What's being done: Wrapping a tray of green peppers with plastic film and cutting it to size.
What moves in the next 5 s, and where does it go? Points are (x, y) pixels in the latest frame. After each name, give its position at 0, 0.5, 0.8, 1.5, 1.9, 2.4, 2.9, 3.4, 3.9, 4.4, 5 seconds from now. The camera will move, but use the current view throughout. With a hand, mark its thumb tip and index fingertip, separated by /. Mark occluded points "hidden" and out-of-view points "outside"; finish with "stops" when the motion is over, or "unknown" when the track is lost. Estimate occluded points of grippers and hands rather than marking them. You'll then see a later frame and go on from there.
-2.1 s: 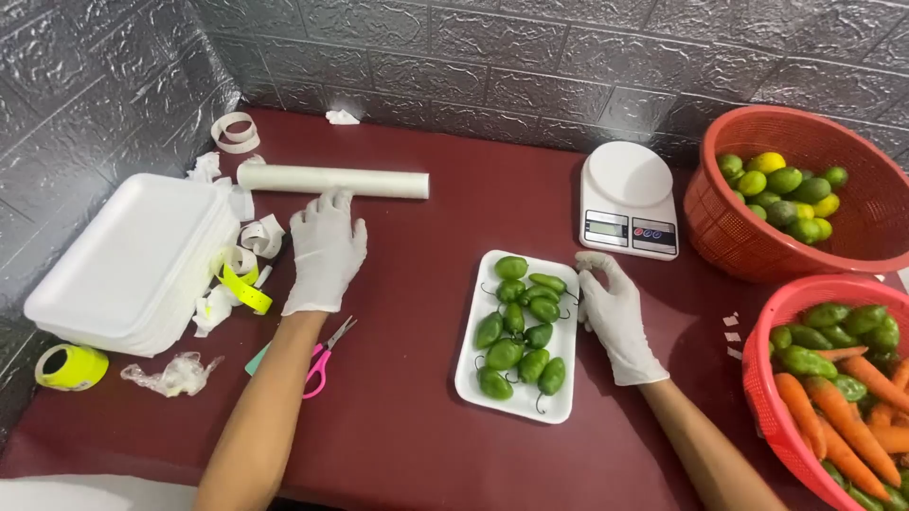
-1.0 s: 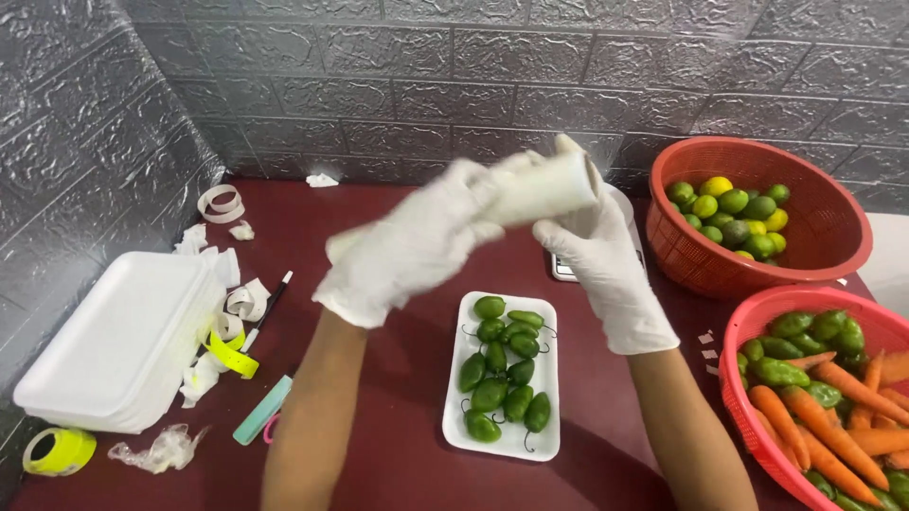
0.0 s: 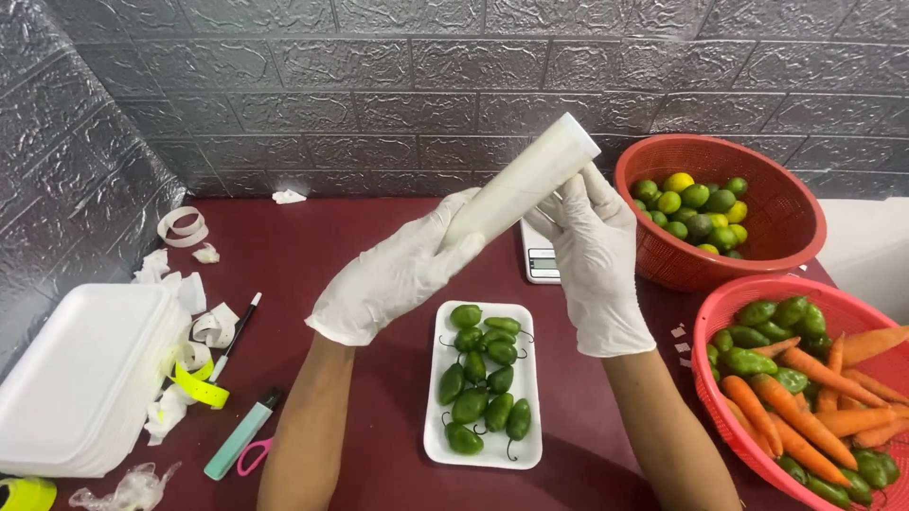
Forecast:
roll of plastic film: (476, 224) (480, 242) (464, 254) (475, 257) (438, 178) (484, 241) (489, 240) (453, 268) (464, 266) (477, 249) (480, 251)
left hand: (491, 243)/(479, 206) (496, 288)/(485, 252) (479, 301)/(478, 277) (491, 302)/(495, 268) (477, 225)/(453, 167) (455, 191)/(505, 167) (470, 287)/(485, 248) (429, 330)/(429, 321) (449, 326)/(446, 316) (459, 316)/(470, 298) (452, 306)/(480, 292)
right hand: (567, 177)/(563, 146) (545, 189)/(554, 188) (527, 222)/(534, 203) (552, 218)/(567, 154) (590, 186)/(545, 167) (605, 162)/(567, 164) (535, 187)/(589, 147) (519, 229)/(528, 158) (513, 245)/(561, 138) (527, 239)/(521, 163) (473, 262)/(510, 165)

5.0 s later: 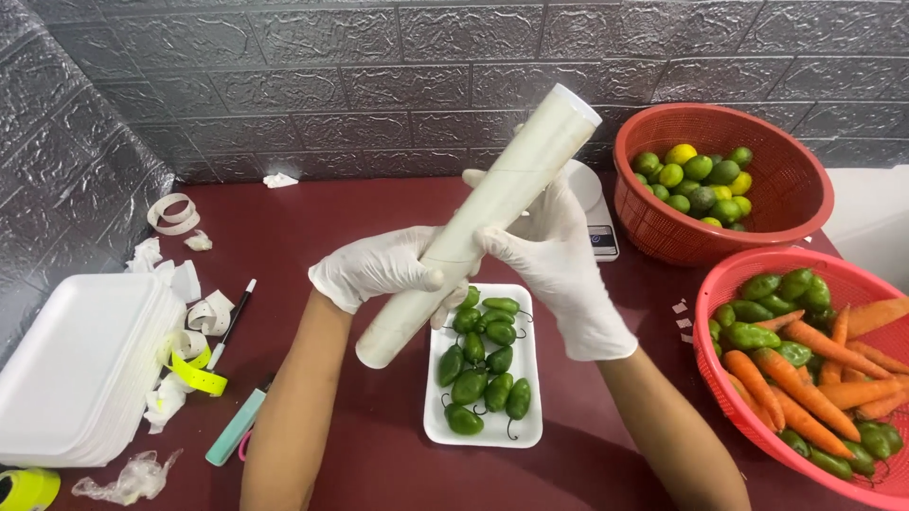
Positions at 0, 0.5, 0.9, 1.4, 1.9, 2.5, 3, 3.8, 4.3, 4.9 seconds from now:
roll of plastic film: (476, 227) (492, 207) (479, 194) (490, 185) (488, 180) (489, 174) (488, 173) (476, 169) (470, 158) (422, 145)
left hand: (448, 286)/(477, 271) (470, 283)/(493, 247) (450, 223)/(494, 217) (478, 198)/(503, 178) (475, 198)/(502, 179) (474, 186)/(499, 180) (467, 182)/(492, 170) (462, 170)/(491, 185) (466, 166)/(485, 156) (424, 147)/(454, 171)
right hand: (467, 239)/(505, 135) (484, 218)/(499, 148) (480, 206)/(483, 138) (482, 198)/(465, 183) (484, 199)/(470, 166) (462, 231)/(482, 162) (455, 242)/(491, 151) (449, 261)/(486, 142) (458, 264)/(476, 138) (432, 275)/(456, 172)

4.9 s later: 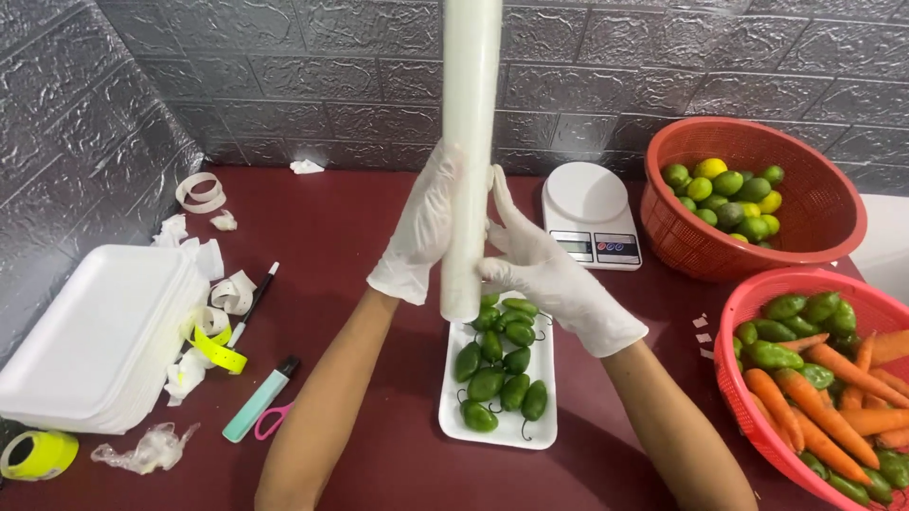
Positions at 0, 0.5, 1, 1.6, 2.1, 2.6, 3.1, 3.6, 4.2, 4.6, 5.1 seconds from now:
roll of plastic film: (467, 142) (469, 143) (463, 150) (502, 218) (501, 210) (510, 219) (523, 217) (525, 208) (509, 195) (502, 189) (489, 208)
left hand: (469, 144)/(494, 170) (465, 140)/(482, 141) (460, 141)/(489, 143) (487, 237)/(515, 218) (487, 235)/(509, 209) (505, 241)/(515, 209) (508, 244)/(533, 221) (529, 246)/(533, 225) (506, 233)/(512, 212) (500, 227)/(512, 204) (485, 224)/(509, 204)
right hand: (468, 270)/(496, 171) (460, 289)/(497, 173) (463, 325)/(488, 177) (626, 157)/(625, 151) (600, 167)/(611, 158) (618, 180)/(622, 183) (634, 166)/(645, 164) (648, 151)/(665, 142) (602, 154)/(581, 153) (522, 189)/(516, 187) (569, 171)/(569, 173)

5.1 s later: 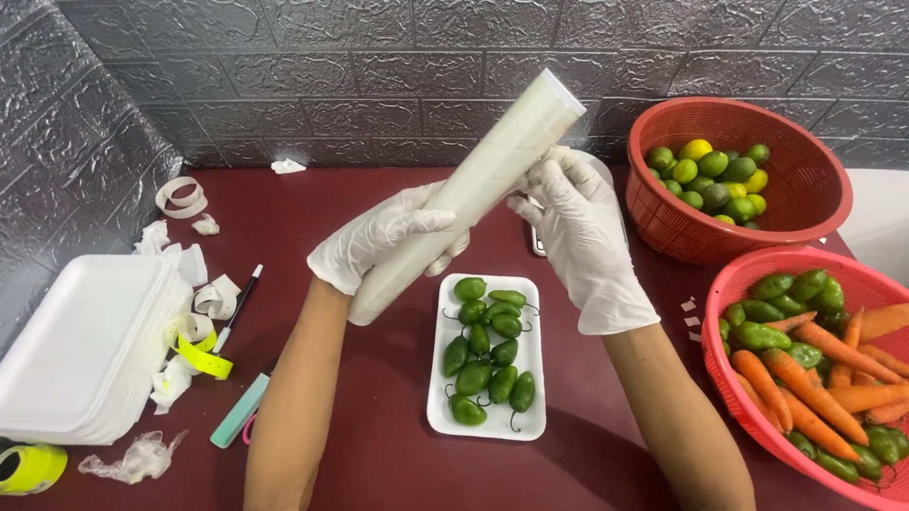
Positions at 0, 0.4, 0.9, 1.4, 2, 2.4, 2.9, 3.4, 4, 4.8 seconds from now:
roll of plastic film: (463, 200) (464, 202) (468, 199) (481, 204) (469, 194) (464, 183) (476, 189) stops
left hand: (459, 217)/(484, 195) (457, 221)/(483, 201) (464, 219)/(488, 200) (480, 228)/(485, 220) (473, 216)/(474, 209) (469, 215)/(476, 190) (482, 219)/(488, 190) (479, 216)/(482, 184) (481, 219)/(484, 184) (483, 224)/(484, 187)
right hand: (541, 159)/(542, 160) (548, 148)/(537, 164) (570, 145)/(562, 154) (590, 142)/(574, 151) (506, 181)/(532, 154) (518, 175)/(549, 137) (507, 187)/(529, 138) (485, 213)/(501, 172) (487, 208)/(509, 171) (506, 189)/(524, 168)

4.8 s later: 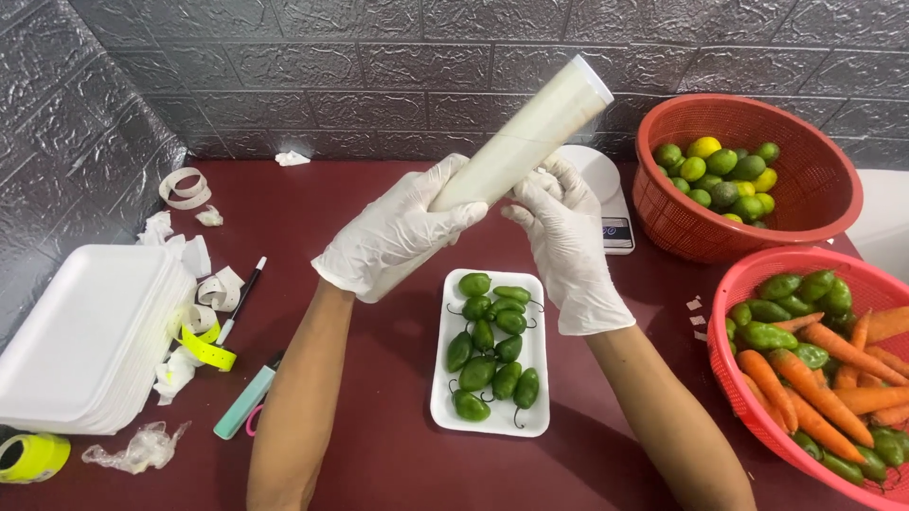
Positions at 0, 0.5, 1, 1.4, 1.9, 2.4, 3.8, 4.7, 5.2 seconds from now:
roll of plastic film: (481, 180) (486, 184) (479, 174) (485, 174) (483, 169) (472, 167) (453, 136) (414, 147) (386, 140)
left hand: (490, 218)/(491, 181) (496, 219)/(505, 189) (487, 222)/(491, 177) (491, 221)/(500, 180) (501, 212)/(503, 168) (484, 236)/(500, 169) (467, 206)/(461, 130) (480, 208)/(450, 132) (446, 183)/(416, 116)
right hand: (514, 183)/(532, 162) (512, 182)/(537, 160) (496, 202)/(522, 147) (490, 196)/(503, 178) (504, 177)/(508, 173) (497, 205)/(499, 162) (442, 226)/(448, 227) (477, 222)/(469, 220) (424, 287)/(431, 275)

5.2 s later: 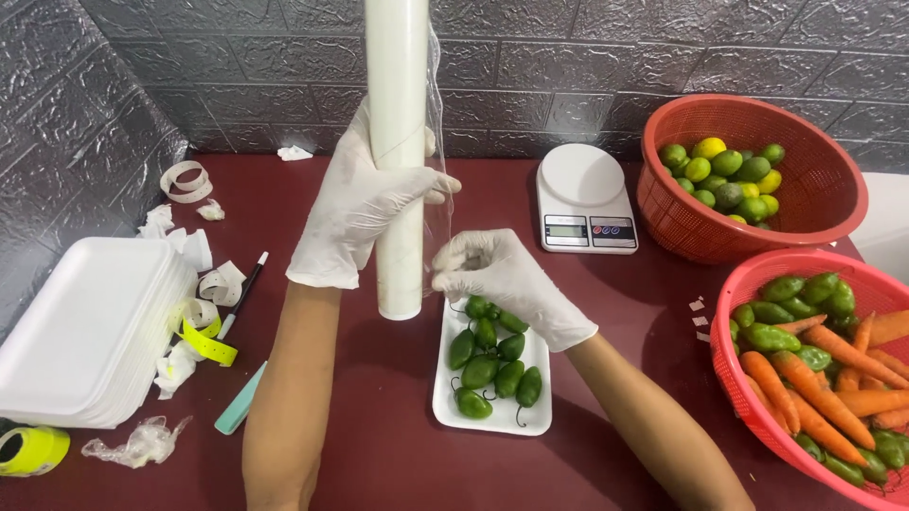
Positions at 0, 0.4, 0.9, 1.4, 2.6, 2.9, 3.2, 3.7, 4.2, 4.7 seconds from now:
roll of plastic film: (398, 135) (449, 170) (500, 206) (508, 209) (561, 201) (553, 201) (512, 208) (437, 147) stops
left hand: (459, 180)/(429, 111) (473, 239)/(475, 145) (507, 287)/(533, 200) (510, 281)/(528, 214) (571, 254)/(572, 205) (585, 251)/(580, 201) (557, 232)/(544, 199) (476, 172)/(452, 143) (473, 177)/(446, 146) (470, 174)/(441, 141)
right hand: (432, 284)/(439, 273) (514, 178)/(476, 176) (599, 134)/(569, 144) (617, 135)/(608, 146) (700, 132)/(689, 136) (669, 131)/(656, 139) (622, 141)/(609, 155) (436, 283)/(425, 285) (424, 307)/(428, 304) (411, 320)/(415, 316)

